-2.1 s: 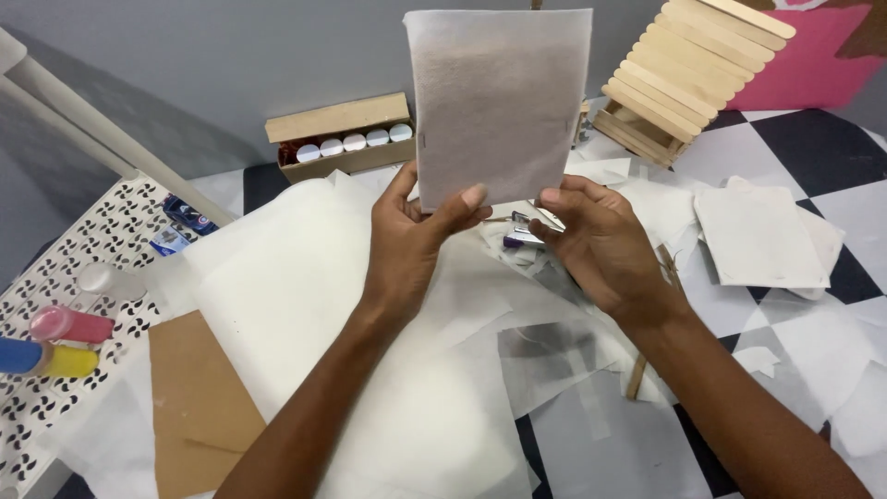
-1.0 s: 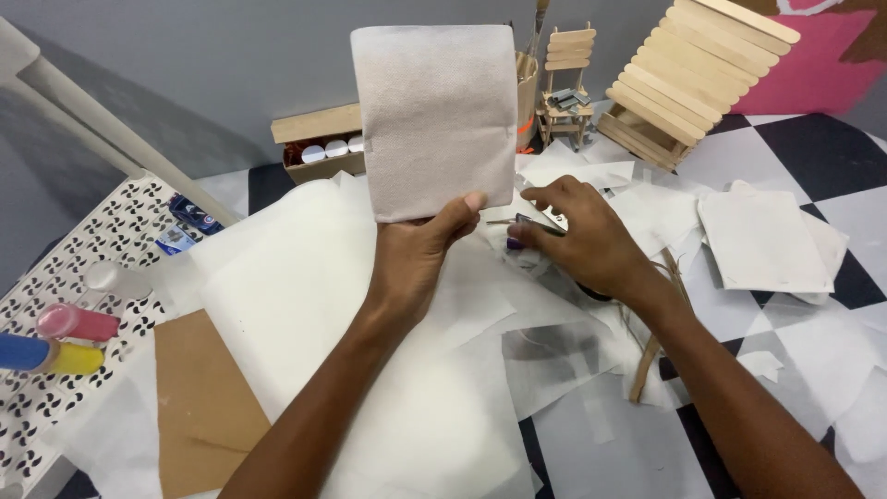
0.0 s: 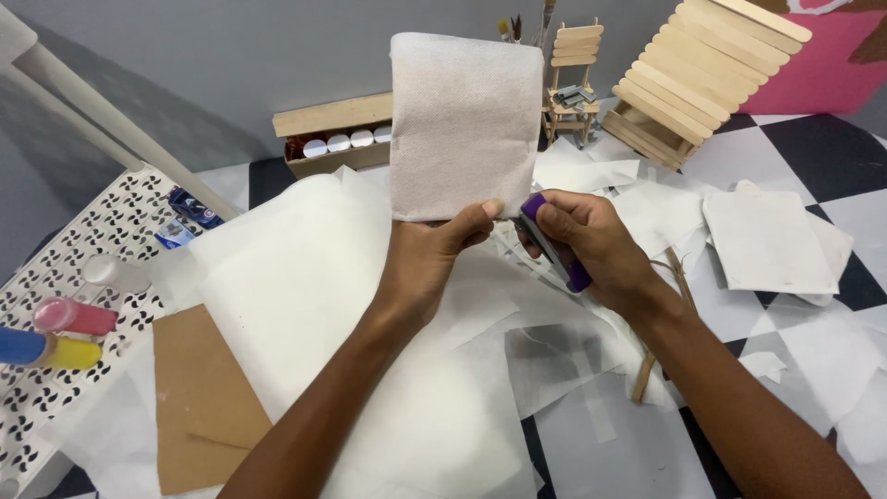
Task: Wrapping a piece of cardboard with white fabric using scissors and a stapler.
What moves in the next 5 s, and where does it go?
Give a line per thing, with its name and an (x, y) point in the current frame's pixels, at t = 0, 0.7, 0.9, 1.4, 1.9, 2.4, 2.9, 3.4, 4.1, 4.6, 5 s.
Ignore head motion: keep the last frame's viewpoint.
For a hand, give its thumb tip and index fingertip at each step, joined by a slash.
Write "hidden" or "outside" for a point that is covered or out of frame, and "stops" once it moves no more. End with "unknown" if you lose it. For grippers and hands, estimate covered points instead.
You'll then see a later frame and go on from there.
fabric-wrapped cardboard square: (464, 132) (483, 130) (461, 117) (484, 131) (484, 134) (490, 124) (501, 126) (488, 120) (491, 122) (462, 115) (481, 123)
purple stapler: (553, 244) (558, 246) (546, 217) (547, 239) (547, 239) (547, 239) (547, 239) (547, 239) (547, 239) (545, 245) (546, 247)
left hand: (501, 203)/(489, 199) (513, 206)/(495, 204) (498, 188)/(475, 184) (483, 211)/(468, 180) (509, 207)/(500, 190) (517, 210)/(512, 198) (518, 213)/(514, 200) (510, 203)/(502, 199) (513, 208)/(500, 195) (489, 196)/(473, 181) (503, 206)/(488, 194)
right hand: (537, 204)/(514, 223) (535, 208)/(519, 221) (523, 229)/(528, 207) (588, 173)/(615, 124) (547, 189)/(552, 166) (541, 204)/(548, 186) (529, 215)/(530, 194) (529, 207)/(519, 211) (523, 213)/(527, 217) (516, 220)/(515, 213) (535, 203)/(509, 221)

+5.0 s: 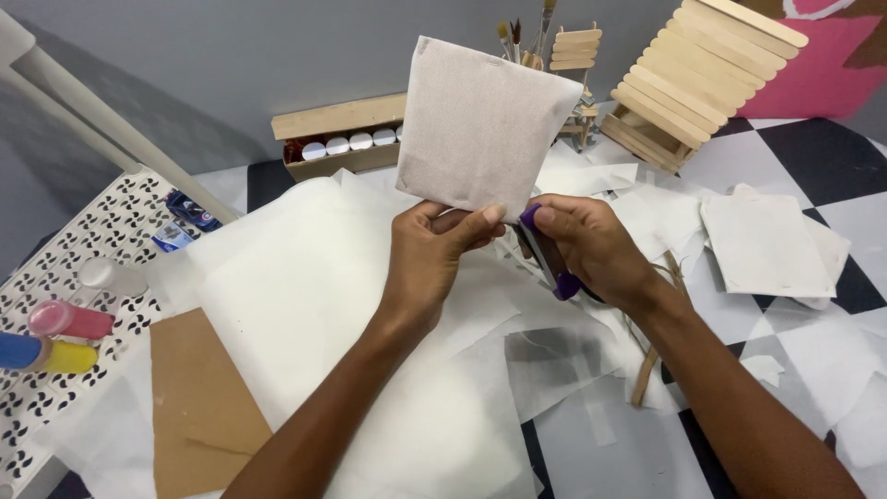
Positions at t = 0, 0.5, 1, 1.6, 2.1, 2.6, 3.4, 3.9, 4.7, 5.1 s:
fabric-wrapped cardboard square: (481, 128) (484, 130) (484, 133) (485, 119) (495, 127) (517, 136) (520, 126) (505, 127) (505, 122) (496, 125)
purple stapler: (546, 252) (546, 254) (546, 254) (530, 235) (538, 260) stops
left hand: (502, 210)/(488, 198) (506, 214)/(490, 210) (512, 212)/(498, 218) (474, 186)/(481, 185) (476, 189)/(482, 187) (517, 207)/(506, 188) (497, 202)/(498, 200) (481, 192)/(476, 190) (488, 192)/(491, 194) (498, 200)/(498, 203)
right hand: (535, 208)/(508, 225) (536, 211)/(519, 230) (536, 211)/(523, 238) (510, 243)/(516, 226) (546, 192)/(543, 183) (548, 194)/(549, 184) (540, 206)/(533, 204) (562, 189)/(567, 178) (545, 203)/(537, 181) (527, 211)/(533, 190)

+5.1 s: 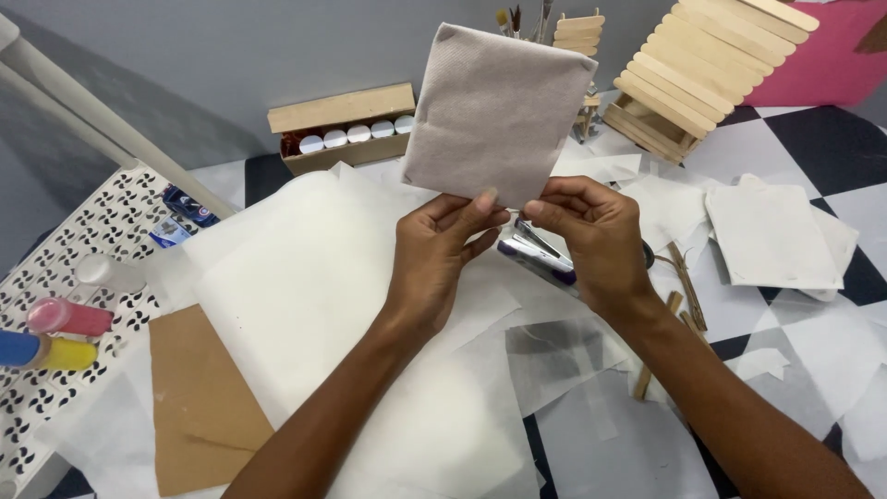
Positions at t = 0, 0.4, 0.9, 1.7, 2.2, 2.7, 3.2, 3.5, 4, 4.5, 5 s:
fabric-wrapped cardboard square: (495, 116) (487, 120) (487, 121) (452, 115) (473, 120) (482, 116) (479, 119) (490, 123) (458, 115) (486, 135) (489, 125)
purple stapler: (538, 252) (538, 252) (538, 252) (547, 233) (552, 235) (548, 238) (548, 241) (554, 238) (537, 231) (541, 242) (549, 238)
left hand: (497, 193)/(497, 196) (492, 189)/(492, 193) (495, 195)/(497, 193) (469, 182)/(471, 187) (485, 190)/(484, 190) (490, 194)/(487, 187) (491, 198)/(487, 191) (494, 191)/(483, 182) (485, 192)/(452, 178) (513, 209)/(480, 196) (513, 201)/(479, 191)
right hand: (527, 204)/(533, 182) (530, 205)/(520, 193) (528, 206)/(544, 178) (539, 215)/(517, 220) (542, 216)/(515, 220) (532, 212)/(515, 225) (532, 209)/(520, 225) (536, 211)/(532, 227) (543, 204)/(507, 199) (533, 213)/(520, 225) (530, 215)/(525, 220)

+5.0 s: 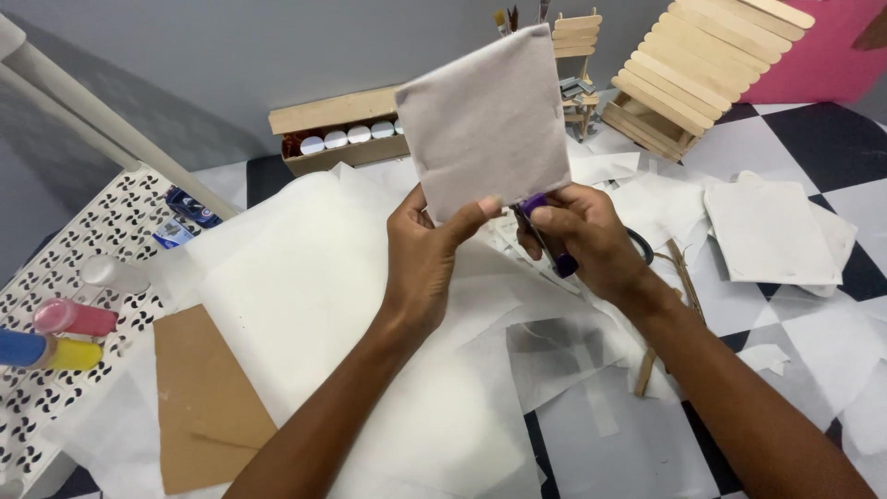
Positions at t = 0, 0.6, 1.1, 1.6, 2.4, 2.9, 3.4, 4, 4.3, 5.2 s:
fabric-wrapped cardboard square: (485, 125) (491, 189) (518, 133) (498, 128) (499, 135) (508, 134) (479, 148) (505, 184) (524, 155) (600, 211)
purple stapler: (546, 236) (607, 168) (622, 170) (596, 185) (535, 247) (541, 251) (544, 223) (636, 257) stops
left hand: (510, 199)/(477, 189) (449, 181)/(460, 187) (416, 159)/(468, 169) (506, 201)/(488, 193) (504, 208)/(491, 214) (517, 203)/(501, 204) (473, 182)/(457, 165) (429, 163)/(464, 174) (407, 155)/(431, 148) (351, 262)/(376, 204)
right hand: (528, 213)/(523, 218) (554, 190)/(578, 157) (561, 170)/(594, 154) (525, 196)/(560, 176) (533, 194)/(516, 232) (535, 194)/(524, 238) (525, 225)/(537, 213) (550, 173)/(549, 166) (580, 160)/(576, 150) (494, 357)/(461, 366)

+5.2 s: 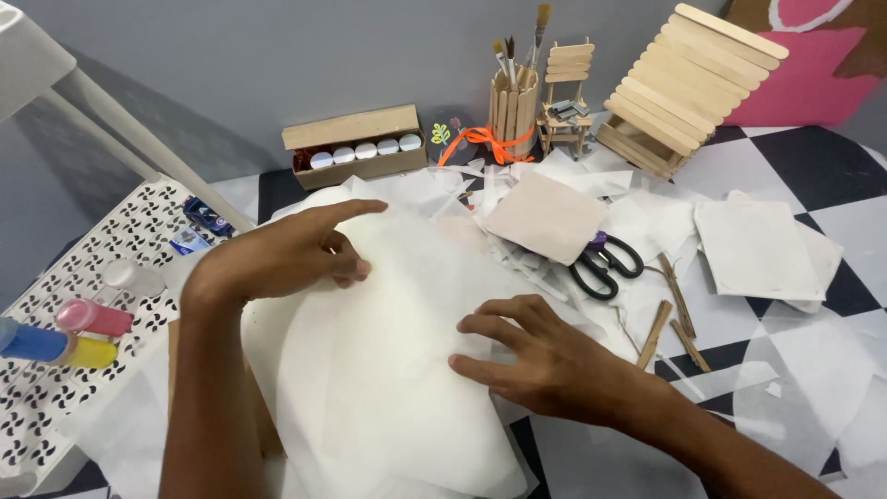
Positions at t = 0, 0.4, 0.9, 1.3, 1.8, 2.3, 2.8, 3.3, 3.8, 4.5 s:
black-handled scissors: (599, 261) (610, 255) (620, 251) (611, 263) (753, 270) (610, 255) (596, 253) (593, 253) (591, 249) (580, 239)
large white fabric sheet: (388, 340) (433, 319) (453, 301) (461, 302) (452, 299) (455, 298) (453, 297) (453, 299) (459, 304) (461, 307)
left hand: (360, 265)/(385, 212) (404, 353)/(425, 157) (452, 59)/(434, 120) (482, 52)/(482, 94) (460, 41)/(462, 59) (485, 42)/(427, 83) (486, 40)/(468, 69) (492, 47)/(445, 86) (522, 51)/(499, 80) (548, 65)/(508, 99)
right hand: (492, 359)/(460, 365) (541, 220)/(519, 204) (607, 255)/(611, 231) (613, 291)/(613, 225) (797, 332)/(748, 253) (615, 336)/(606, 253) (604, 330)/(591, 250) (602, 330)/(589, 252) (594, 324)/(589, 252) (576, 302)/(581, 246)

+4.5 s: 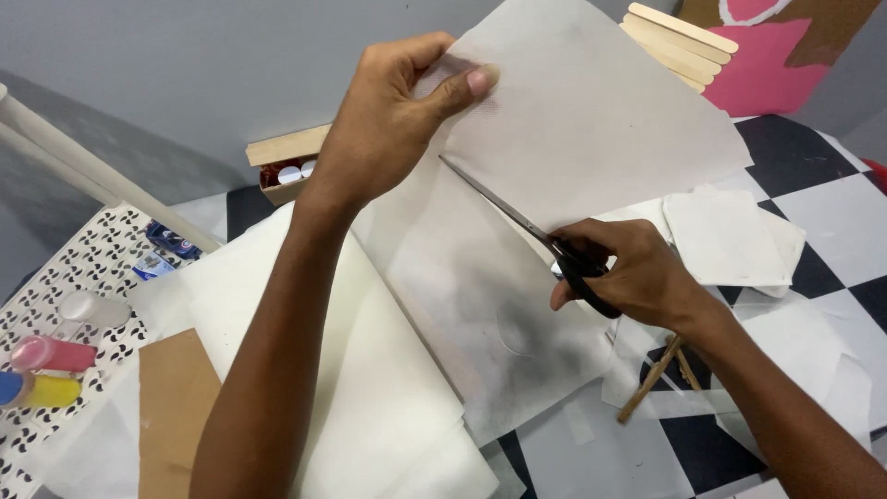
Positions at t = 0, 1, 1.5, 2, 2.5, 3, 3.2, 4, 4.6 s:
fabric-wrapped cardboard square: (544, 224) (544, 224) (544, 224) (544, 224) (544, 224) (544, 224) (536, 218) (507, 111) (408, 195)
black-handled scissors: (546, 240) (513, 201) (510, 184) (496, 180) (470, 264) (486, 317) stops
large white fabric sheet: (427, 319) (420, 316) (420, 310) (420, 310) (391, 342) stops
small white fabric piece: hidden (604, 104) (597, 82) (575, 76) (504, 116) (458, 143) (454, 158) (427, 191) (415, 196)
left hand: (492, 70)/(457, 106) (495, 67)/(481, 84) (483, 61)/(480, 60) (476, 60)/(424, 73) unknown
right hand: (548, 303)/(548, 246) (529, 263)/(517, 200) (532, 222)/(512, 197) (502, 243)/(496, 188) (500, 294)/(484, 272) (526, 299)/(523, 302) (563, 204)/(557, 179) (614, 156)/(609, 163) (500, 247)/(497, 234)

